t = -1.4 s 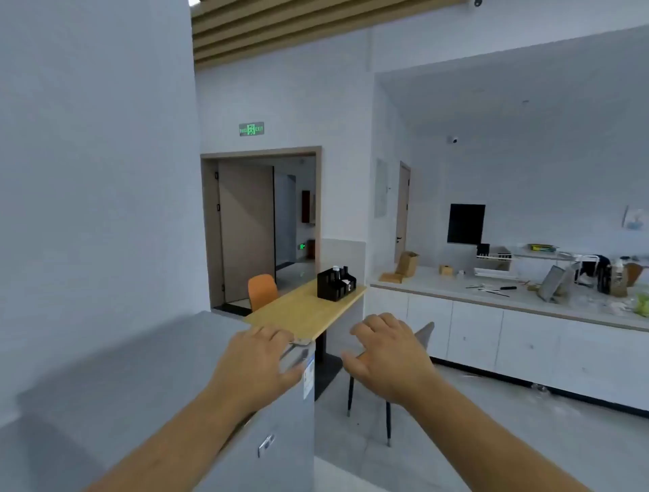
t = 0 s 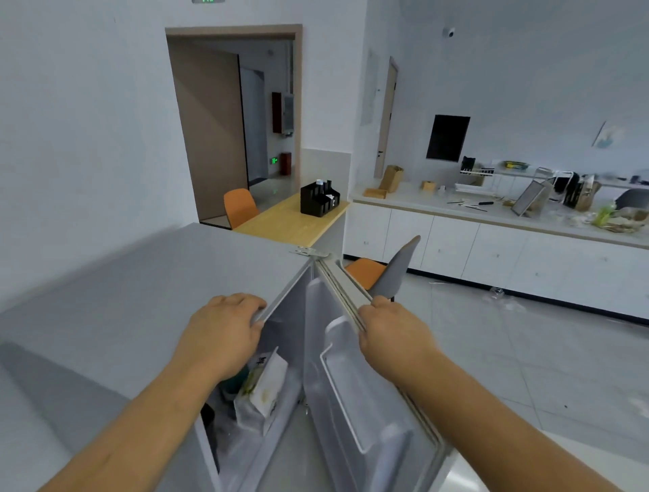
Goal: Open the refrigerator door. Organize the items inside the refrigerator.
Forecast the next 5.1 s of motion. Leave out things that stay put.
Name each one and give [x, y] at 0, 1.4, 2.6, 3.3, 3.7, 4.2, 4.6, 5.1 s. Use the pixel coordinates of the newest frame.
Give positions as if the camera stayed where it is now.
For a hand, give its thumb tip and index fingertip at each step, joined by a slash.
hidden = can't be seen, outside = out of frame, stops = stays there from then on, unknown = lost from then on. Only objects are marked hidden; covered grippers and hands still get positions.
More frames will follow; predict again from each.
refrigerator door: [363, 391] [391, 342] stops
white and yellow carton: [262, 391] [262, 391] [266, 361] [269, 355] stops
clear round cup: hidden hidden hidden hidden [256, 351] [268, 387] [260, 385] [260, 385]
left hand: [259, 317]/[263, 300] [308, 417]/[289, 395] [295, 379]/[280, 374] [222, 361]/[212, 370] [241, 368]/[241, 365] [264, 407]/[257, 410] [243, 436]/[238, 430] [231, 434]/[231, 429]
right hand: [366, 325]/[363, 323] [338, 394]/[328, 373] [271, 340]/[266, 338] [253, 340]/[250, 331] [267, 357]/[253, 349] [280, 399]/[279, 387] [262, 410]/[257, 387] [232, 425]/[230, 412]

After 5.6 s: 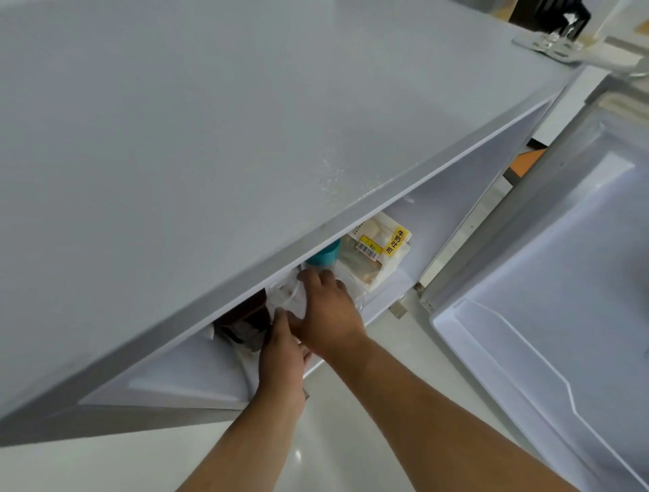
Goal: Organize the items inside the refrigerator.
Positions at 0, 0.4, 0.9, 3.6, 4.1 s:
clear glass cup: [288, 297] [335, 285] hidden hidden hidden
dark-lidded container: [244, 322] [244, 322] [236, 307] [302, 280] [303, 282]
left hand: [283, 311]/[302, 316] [329, 300]/[335, 294] [241, 306]/[282, 311] [300, 340]/[266, 335] [326, 316]/[331, 317]
right hand: [283, 313]/[302, 274] [335, 300]/[348, 260] [284, 264]/[294, 274] [318, 304]/[314, 276] [354, 297]/[376, 271]

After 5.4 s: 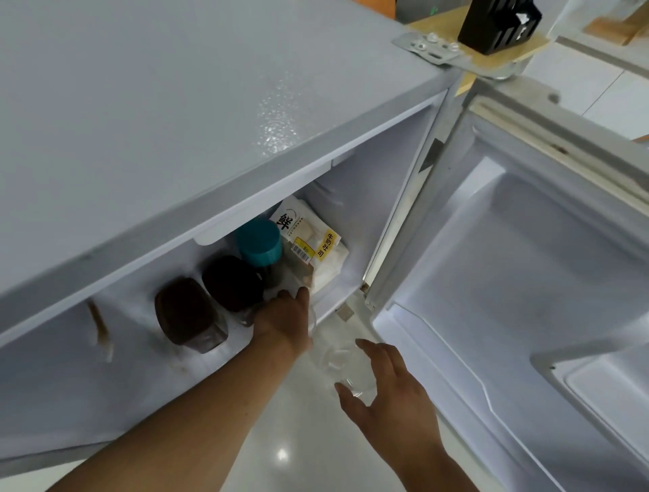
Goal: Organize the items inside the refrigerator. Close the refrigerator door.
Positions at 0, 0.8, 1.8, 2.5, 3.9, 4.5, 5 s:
refrigerator door: [527, 289] [527, 289] [527, 289] [527, 289] [494, 307] [471, 314] [454, 305]
clear round cup: [348, 367] outside [116, 486] hidden hidden hidden hidden
clear glass cup: [308, 320] outside [90, 480] hidden hidden hidden hidden
left hand: [308, 332]/[300, 299] outside/[232, 476] outside/[99, 441] outside [219, 155]/[215, 150] [212, 162]/[222, 143] [187, 158]/[210, 136]
right hand: [336, 389]/[355, 344] outside/[308, 488] outside/[125, 461] outside/[246, 486] outside unknown

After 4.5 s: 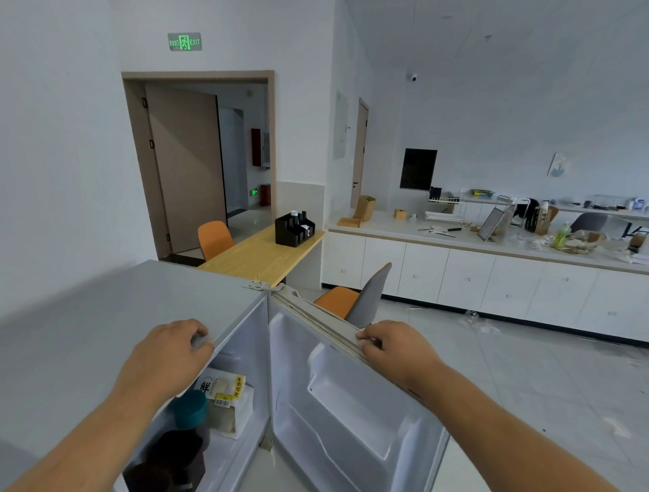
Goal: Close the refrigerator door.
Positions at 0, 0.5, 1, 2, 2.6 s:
refrigerator door: [350, 401] [336, 400] [317, 415] [243, 443] [236, 450]
left hand: [207, 339]/[205, 335] [203, 339]/[203, 334] [201, 339]/[204, 332] [218, 340]/[211, 318] [211, 340]/[213, 322]
right hand: [363, 339]/[356, 338] [347, 357]/[336, 359] [314, 379]/[297, 373] [198, 385]/[199, 384] [192, 391]/[193, 379]

